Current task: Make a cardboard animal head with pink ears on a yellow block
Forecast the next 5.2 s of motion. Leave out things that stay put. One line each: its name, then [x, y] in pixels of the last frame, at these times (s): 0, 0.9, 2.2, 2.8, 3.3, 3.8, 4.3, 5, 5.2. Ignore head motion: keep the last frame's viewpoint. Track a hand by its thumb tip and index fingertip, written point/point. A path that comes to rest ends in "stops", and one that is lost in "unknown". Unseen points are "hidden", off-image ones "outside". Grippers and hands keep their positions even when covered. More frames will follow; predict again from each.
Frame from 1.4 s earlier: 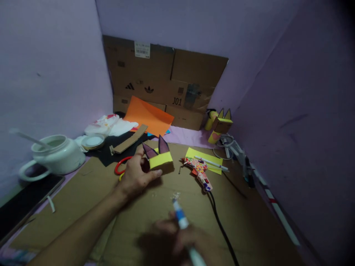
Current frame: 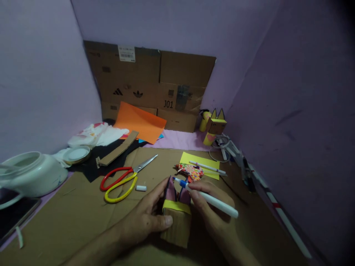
white marker with blue band: [207, 197] [209, 200] [209, 203] [206, 201] [207, 201] [203, 199] [207, 204] [208, 206] [211, 208]
right hand: [192, 191]/[187, 190] [192, 192]/[188, 195] [194, 195]/[188, 199] [191, 194]/[185, 195] [193, 193]/[187, 192] [190, 194]/[184, 190] [192, 198]/[185, 197] [193, 198]/[187, 200] [195, 198]/[189, 202]

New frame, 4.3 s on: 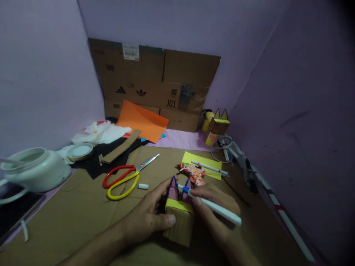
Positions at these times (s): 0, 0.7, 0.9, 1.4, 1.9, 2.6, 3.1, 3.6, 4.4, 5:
cardboard animal head with yellow top and pink ears: [180, 211] [179, 211] [179, 211] [180, 211] [179, 211] [179, 209] [165, 174] [169, 182] [179, 203] [174, 212]
white marker with blue band: [210, 204] [212, 206] [214, 207] [214, 206] [213, 204] [222, 196] [223, 190] [225, 191] [203, 187] [202, 192]
left hand: [180, 221]/[180, 178] [178, 221]/[178, 178] [178, 221]/[175, 178] [179, 219]/[178, 177] [178, 222]/[178, 179] [178, 217]/[176, 176] [164, 183]/[159, 155] unknown
right hand: [195, 197]/[188, 197] [197, 198]/[190, 199] [199, 198]/[193, 201] [198, 196]/[192, 200] [196, 196]/[191, 198] [204, 183]/[200, 190] [210, 178]/[202, 173] [211, 179]/[204, 173] [191, 207]/[192, 170] [185, 205]/[188, 177]

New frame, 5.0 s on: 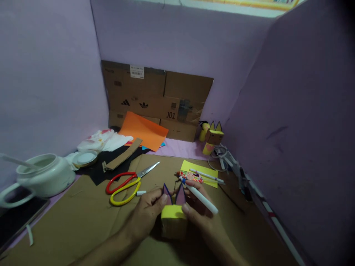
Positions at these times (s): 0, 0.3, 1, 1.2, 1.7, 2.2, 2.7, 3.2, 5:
cardboard animal head with yellow top and pink ears: [174, 214] [173, 218] [173, 218] [173, 218] [173, 218] [171, 201] [174, 205] [175, 218] [177, 223]
white marker with blue band: [200, 196] [204, 201] [203, 204] [203, 204] [206, 199] [195, 197] [193, 198] [199, 197] [237, 216]
scissors with red and yellow handles: [134, 180] [134, 180] [134, 180] [134, 180] [134, 180] [134, 180] [134, 180] [134, 180] [111, 194]
left hand: [173, 194]/[177, 200] [171, 198]/[172, 199] [171, 200]/[175, 203] [172, 200]/[175, 205] [174, 240]/[169, 183] [173, 205]/[173, 194] [177, 212]/[177, 193] [174, 236]/[179, 196] [125, 190]/[123, 182]
right hand: [184, 207]/[187, 182] [185, 202]/[190, 189] [184, 203]/[188, 191] [184, 202]/[187, 191] [188, 205]/[195, 184] [185, 214]/[187, 182] [179, 216]/[184, 184] [186, 202]/[189, 185] [231, 225]/[227, 211]

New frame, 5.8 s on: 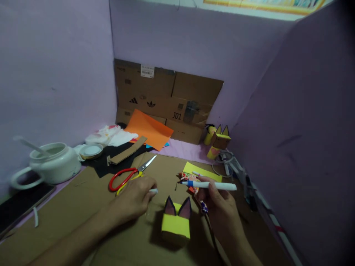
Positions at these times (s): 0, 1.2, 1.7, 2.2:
cardboard animal head with yellow top and pink ears: [176, 223] [176, 223] [176, 223] [174, 208]
white marker with blue band: [210, 185] [199, 211] [251, 225] [241, 227]
small white marker cap: [153, 191] [158, 211] [233, 198] hidden
left hand: [151, 191]/[153, 195] [164, 207]/[162, 219] [146, 195]/[149, 179] [175, 223]/[177, 205]
right hand: [209, 182]/[199, 180] [187, 212]/[180, 208] [261, 238]/[235, 213] [234, 235]/[231, 202]

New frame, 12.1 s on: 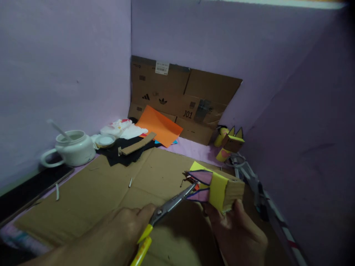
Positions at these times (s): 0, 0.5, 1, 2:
cardboard animal head with yellow top and pink ears: [219, 191] [224, 182] [216, 183] [182, 200]
scissors with red and yellow handles: hidden [133, 182] [135, 178] [139, 170]
right hand: [236, 197]/[227, 183] [231, 198]/[227, 181] [214, 203]/[212, 185] [200, 188]/[195, 185]

